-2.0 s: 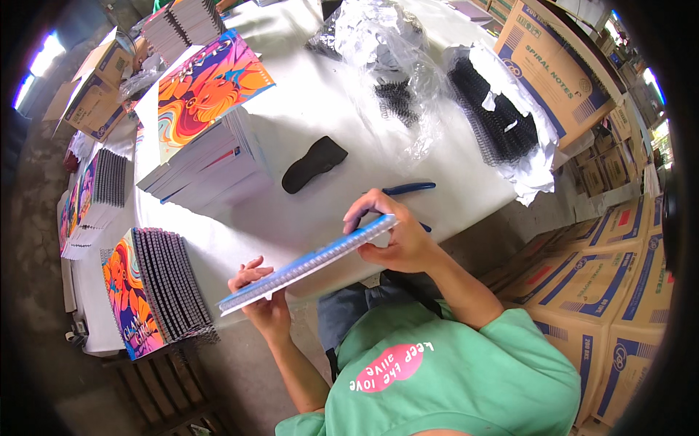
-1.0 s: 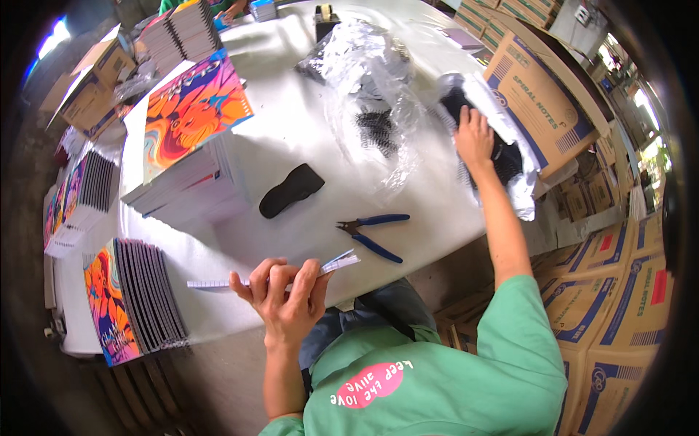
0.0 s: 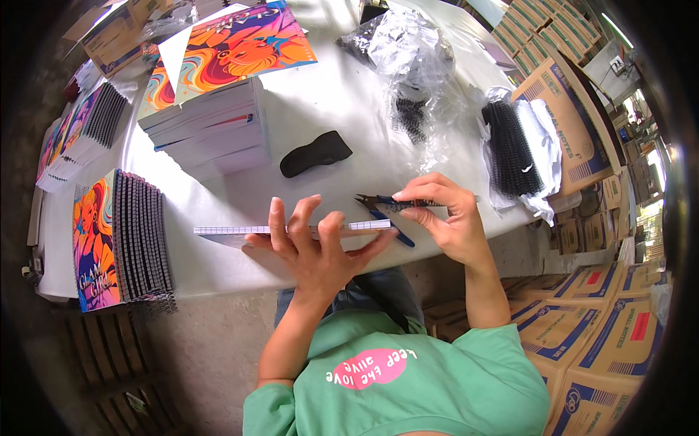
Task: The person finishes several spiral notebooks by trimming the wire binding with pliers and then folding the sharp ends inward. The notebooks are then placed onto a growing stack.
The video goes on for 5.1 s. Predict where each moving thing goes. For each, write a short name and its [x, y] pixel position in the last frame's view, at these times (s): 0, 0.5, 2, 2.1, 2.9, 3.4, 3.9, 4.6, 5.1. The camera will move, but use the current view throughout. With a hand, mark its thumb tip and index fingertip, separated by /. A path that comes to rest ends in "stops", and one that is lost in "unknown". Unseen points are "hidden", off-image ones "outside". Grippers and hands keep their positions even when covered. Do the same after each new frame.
colorful Glam Girl notebook: [293, 231] [292, 227] [286, 245] [288, 246] [290, 239] [292, 235] [280, 232] [306, 234] [309, 236]
black spiral wire coil: [421, 203] [411, 206] [425, 236] [424, 236] [422, 232] [398, 217] [374, 229] [339, 213] [331, 221]
black rubber pad: [316, 154] [316, 154] [381, 222] [370, 213] [345, 207] [356, 181] [336, 226] [268, 182] [258, 209]
left hand: [382, 223]/[336, 221] [377, 222]/[343, 219] [358, 244]/[309, 245] [358, 244]/[309, 246] [359, 241]/[307, 231] [322, 241]/[258, 230] [312, 238]/[245, 222] [293, 237]/[216, 216] [292, 241]/[218, 211]
right hand: [405, 214]/[400, 198] [395, 219]/[390, 202] [387, 214]/[373, 216] [386, 204]/[372, 203] [371, 202]/[345, 205] [338, 195]/[317, 196] [308, 183]/[293, 182] [290, 182]/[266, 181] [250, 216]/[230, 218]

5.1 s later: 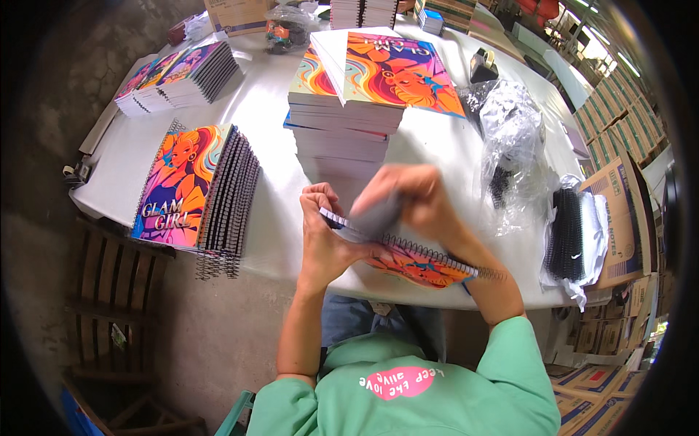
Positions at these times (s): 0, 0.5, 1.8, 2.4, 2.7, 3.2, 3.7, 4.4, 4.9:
colorful Glam Girl notebook: [404, 255] [380, 233] [366, 235] [164, 209] [185, 189] [185, 176] stops
colorful Glam Girl notebook: [399, 72] [399, 72] [399, 72] [399, 72] [399, 72] [399, 72] [402, 68] [425, 48] [351, 235]
black spiral wire coil: [421, 250] [385, 210] [372, 206] [223, 133] [236, 189] [217, 184] stops
black rubber pad: [377, 216] [406, 184] stops
blue-handled cutting pliers: [459, 257] [455, 248] [437, 255] [456, 256] stops
left hand: [388, 254]/[331, 203] [325, 220]/[320, 223] [295, 254]/[252, 232] unknown
right hand: [368, 220]/[353, 214] [451, 252]/[467, 217] [429, 269]/[437, 239] [164, 124]/[160, 39] [212, 137]/[231, 109] [234, 141]/[254, 83] [414, 65]/[424, 74] [447, 45]/[458, 35] [424, 237]/[421, 225]

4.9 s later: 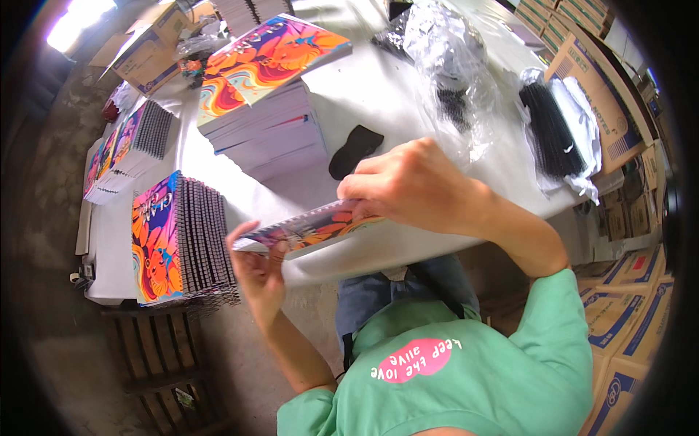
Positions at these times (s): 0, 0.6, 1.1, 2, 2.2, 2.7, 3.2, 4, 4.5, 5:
colorful Glam Girl notebook: [311, 227] [328, 230] [331, 237] [336, 233] [336, 227] [332, 224] [334, 222] [337, 232] stops
black spiral wire coil: hidden hidden hidden [517, 78] [458, 193] [438, 197] [438, 206] [468, 224] [455, 214] [448, 213]
black rubber pad: [355, 150] [355, 150] [355, 150] [355, 150] [355, 150] [355, 150] [355, 150] [341, 150] [409, 187] [467, 220]
left hand: [286, 243]/[256, 222] [324, 255]/[279, 234] [360, 223]/[353, 227] [403, 225]/[367, 210] [418, 210]/[372, 212] [417, 210]/[372, 211] [414, 211]/[372, 207] [407, 230]/[356, 226] [410, 230]/[357, 231] [405, 227]/[355, 225]
right hand: [371, 201]/[360, 192] [379, 227]/[377, 210] [538, 121]/[544, 105] [521, 96]/[502, 67] [458, 204]/[437, 190] [430, 204]/[412, 189] [429, 212]/[409, 188] [362, 154]/[344, 145] [433, 183]/[410, 190] [417, 197]/[400, 201]

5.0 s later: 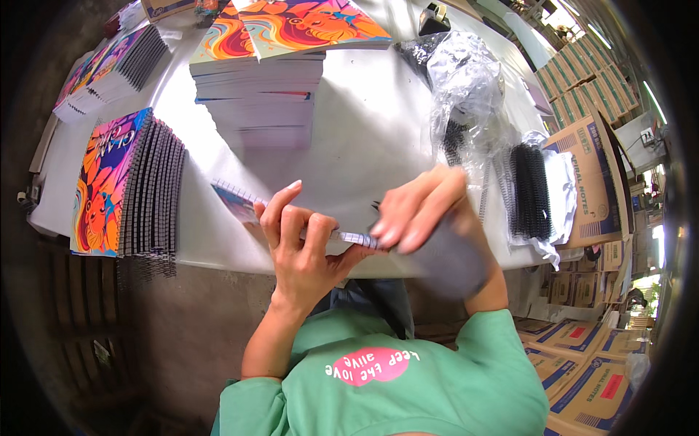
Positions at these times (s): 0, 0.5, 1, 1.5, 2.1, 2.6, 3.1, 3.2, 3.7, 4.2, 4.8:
colorful Glam Girl notebook: [306, 227] [308, 226] [308, 224] [295, 219] [324, 225] [329, 234] [297, 207] [298, 185] [296, 175] [272, 203] [124, 243]
black spiral wire coil: [429, 246] [423, 243] [395, 237] [392, 253] [359, 223] [349, 232] [297, 180] [297, 173] [291, 165] [267, 180] [76, 214]
black rubber pad: [448, 259] [357, 200] [382, 193] [370, 253] [322, 158] [260, 215] [357, 143] stops
blue-handled cutting pliers: [406, 225] [406, 225] [406, 225] [406, 225] [406, 225] [406, 225] [406, 225] [400, 231] [316, 265] [353, 241] hidden
left hand: [378, 246]/[328, 228] [337, 237]/[269, 208] [343, 242]/[272, 212] [325, 240]/[259, 208] [307, 223]/[234, 185] [303, 228]/[238, 188] [237, 210]/[229, 202] [256, 218]/[239, 201] [270, 229]/[258, 215] [223, 229]/[176, 211] [69, 321]/[38, 313]
right hand: [402, 219]/[386, 219] [361, 183]/[349, 182] [355, 195]/[335, 195] [333, 202]/[308, 201] [307, 180]/[291, 172] [277, 190]/[252, 182] [400, 230]/[410, 193] [401, 240]/[413, 208] [321, 280]/[298, 248] [351, 255]/[351, 215] [201, 142]/[209, 75]

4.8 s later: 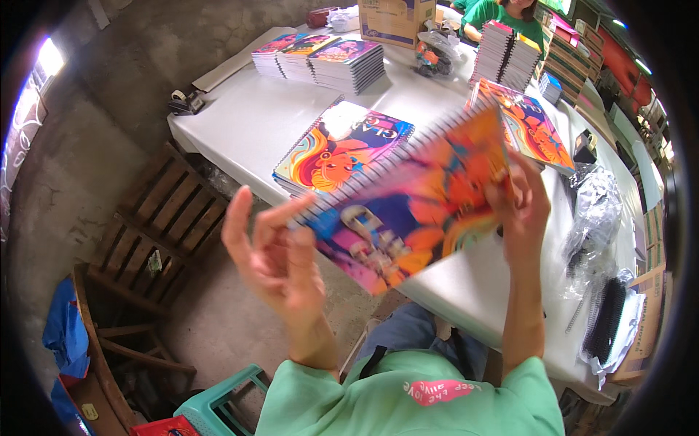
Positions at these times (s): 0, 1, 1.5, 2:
colorful Glam Girl notebook: [410, 207] [336, 148] stops
black spiral wire coil: [393, 159] [300, 131] stops
left hand: [297, 222]/[238, 186] [214, 198]/[227, 177] [513, 163]/[493, 126] [517, 167]/[494, 125]
right hand: [487, 183]/[501, 147] [426, 109]/[430, 88] [544, 140]/[546, 148] [538, 129]/[548, 120]

